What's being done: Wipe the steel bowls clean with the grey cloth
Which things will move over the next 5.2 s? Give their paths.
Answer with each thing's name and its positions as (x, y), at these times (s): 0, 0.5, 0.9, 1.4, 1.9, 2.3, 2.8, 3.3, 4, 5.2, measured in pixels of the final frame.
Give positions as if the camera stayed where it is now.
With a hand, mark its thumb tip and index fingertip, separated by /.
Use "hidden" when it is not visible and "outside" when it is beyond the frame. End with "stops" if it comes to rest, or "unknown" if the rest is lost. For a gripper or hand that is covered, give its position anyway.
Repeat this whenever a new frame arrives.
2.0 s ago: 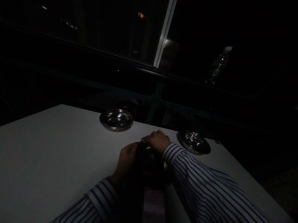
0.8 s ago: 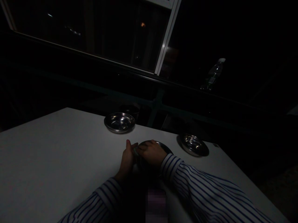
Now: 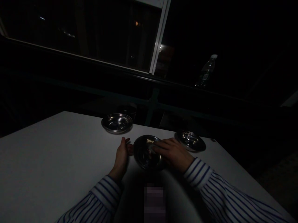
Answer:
grey cloth: (154, 150) (182, 154) (183, 143) (176, 135) (178, 138) (178, 137) (180, 137) (188, 136) (176, 128) (186, 140)
left hand: (124, 137)/(130, 139) (137, 133)/(136, 132) (180, 139)/(172, 129) (173, 129)/(169, 131) (171, 125)/(168, 127) (172, 124)/(166, 125) (169, 122)/(164, 120) (176, 135)/(177, 129) (165, 118)/(162, 120) (183, 136)/(180, 133)
right hand: (160, 155)/(151, 150) (182, 139)/(179, 137) (183, 131)/(177, 130) (182, 139)/(180, 124) (191, 133)/(184, 127) (194, 141)/(189, 120) (196, 130)/(192, 124) (198, 127)/(194, 121) (198, 132)/(188, 125) (187, 137)/(182, 131)

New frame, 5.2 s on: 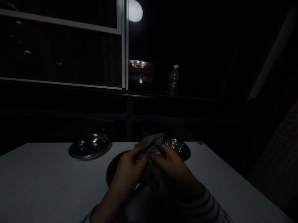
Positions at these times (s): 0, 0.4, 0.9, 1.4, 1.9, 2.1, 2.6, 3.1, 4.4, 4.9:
deep steel bowl: (119, 170) (119, 170) (119, 170) (119, 170) (119, 170) (119, 170) (119, 170) (119, 170) (135, 164) (128, 159)
grey cloth: (152, 156) (146, 167) (150, 162) (151, 153) (158, 166) (149, 167) (144, 165) (149, 170) (165, 164) (163, 165)
left hand: (148, 153)/(149, 148) (134, 142)/(134, 142) (127, 141)/(123, 135) (126, 145)/(126, 146) (145, 164)/(146, 155) (143, 148)/(145, 154) (142, 148)/(146, 147) (147, 157)/(147, 154) (133, 161)/(131, 167) (126, 146)/(125, 150)
right hand: (150, 153)/(146, 147) (164, 142)/(163, 137) (175, 138)/(173, 131) (178, 139)/(176, 139) (173, 137)/(172, 137) (162, 150)/(158, 147) (149, 163)/(147, 145) (151, 156)/(148, 150) (165, 148)/(162, 144) (163, 148)/(161, 145)

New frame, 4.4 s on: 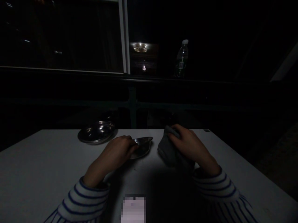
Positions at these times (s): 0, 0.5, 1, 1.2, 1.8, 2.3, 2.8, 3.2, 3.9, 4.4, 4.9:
deep steel bowl: (139, 148) (131, 144) (142, 148) (140, 151) (128, 152) (125, 144) (120, 145) (117, 145) (112, 152) (113, 157) (115, 157)
grey cloth: (169, 149) (168, 150) (159, 134) (148, 140) (145, 134) (142, 139) (144, 136) (142, 135) (141, 140) (145, 138) (148, 136)
left hand: (137, 146)/(135, 151) (129, 132)/(129, 135) (135, 131)/(136, 133) (136, 130)/(137, 133) (138, 132)/(138, 128) (132, 128)/(135, 129) (133, 129)/(136, 129) (131, 129)/(134, 129) (136, 131)/(139, 133) (134, 126)/(142, 134) (134, 125)/(142, 135)
right hand: (169, 134)/(167, 130) (168, 134)/(165, 131) (159, 136)/(157, 130) (148, 144)/(146, 134) (142, 146)/(138, 138) (137, 155)/(131, 145) (140, 150)/(136, 141) (139, 148)/(133, 140) (134, 159)/(129, 148) (141, 149)/(137, 141) (144, 147)/(140, 137)

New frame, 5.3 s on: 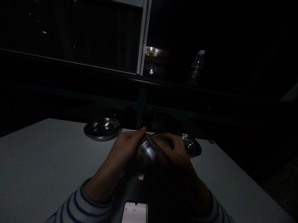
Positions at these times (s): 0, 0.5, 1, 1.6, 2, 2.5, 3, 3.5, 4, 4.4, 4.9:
grey cloth: (161, 140) (161, 141) (162, 140) (156, 145) (159, 143) (156, 145) stops
left hand: (149, 128)/(152, 142) (148, 127)/(153, 137) (152, 130)/(151, 140) (148, 127)/(150, 140) (149, 128)/(152, 138) (150, 128)/(155, 139) (152, 134)/(154, 143) (151, 134)/(155, 141) (147, 127)/(155, 138) (150, 128)/(151, 143) (151, 129)/(149, 143)
right hand: (159, 150)/(152, 136) (157, 152)/(151, 139) (159, 150)/(154, 136) (149, 166)/(142, 152) (150, 160)/(145, 147) (144, 166)/(139, 153) (151, 161)/(147, 151) (147, 166)/(141, 156) (150, 159)/(145, 146) (149, 159)/(145, 145) (153, 157)/(149, 143)

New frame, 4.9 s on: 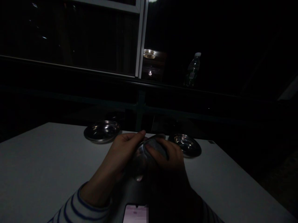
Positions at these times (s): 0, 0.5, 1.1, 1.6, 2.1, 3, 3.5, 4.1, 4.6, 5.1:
deep steel bowl: (144, 159) (149, 155) (145, 158) (146, 154) (146, 154) (150, 150) (150, 146) (149, 151) (150, 155) (152, 156)
grey cloth: (156, 147) (166, 139) (161, 142) (154, 150) (153, 150) (159, 154) (154, 154) (162, 149) (157, 148) (170, 143)
left hand: (149, 131)/(148, 145) (151, 134)/(150, 141) (153, 137)/(151, 142) (150, 136)/(150, 141) (149, 134)/(150, 139) (150, 136)/(151, 143) (145, 131)/(146, 138) (150, 132)/(149, 140) (151, 132)/(150, 148) (152, 132)/(148, 146)
right hand: (152, 159)/(147, 146) (161, 150)/(158, 137) (157, 155)/(152, 141) (150, 163)/(145, 150) (147, 165)/(145, 152) (140, 172)/(136, 164) (145, 170)/(140, 160) (154, 158)/(150, 147) (155, 157)/(151, 146) (166, 149)/(160, 140)

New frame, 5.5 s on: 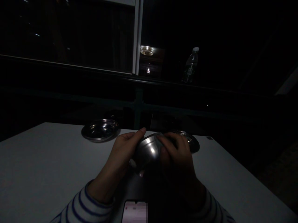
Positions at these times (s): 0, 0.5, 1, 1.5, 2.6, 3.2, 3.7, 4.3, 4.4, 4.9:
deep steel bowl: (149, 153) (148, 153) (146, 150) (150, 150) (150, 151) (150, 152) (151, 140) (154, 136) (151, 139) (152, 144)
grey cloth: (166, 139) (166, 141) (155, 147) (174, 138) (153, 149) (164, 141) (158, 144) (160, 145) (165, 140) (173, 137)
left hand: (148, 129)/(144, 142) (148, 129)/(143, 141) (146, 128)/(142, 140) (144, 126)/(142, 139) (149, 130)/(143, 144) (148, 130)/(147, 142) (147, 131)/(149, 138) (145, 127)/(147, 135) (145, 127)/(146, 136) (142, 126)/(141, 139)
right hand: (162, 148)/(156, 137) (159, 152)/(154, 141) (154, 156)/(151, 142) (174, 146)/(169, 133) (160, 151)/(155, 142) (155, 152)/(151, 143) (152, 155)/(146, 145) (153, 156)/(147, 147) (159, 151)/(154, 140) (168, 145)/(163, 136)

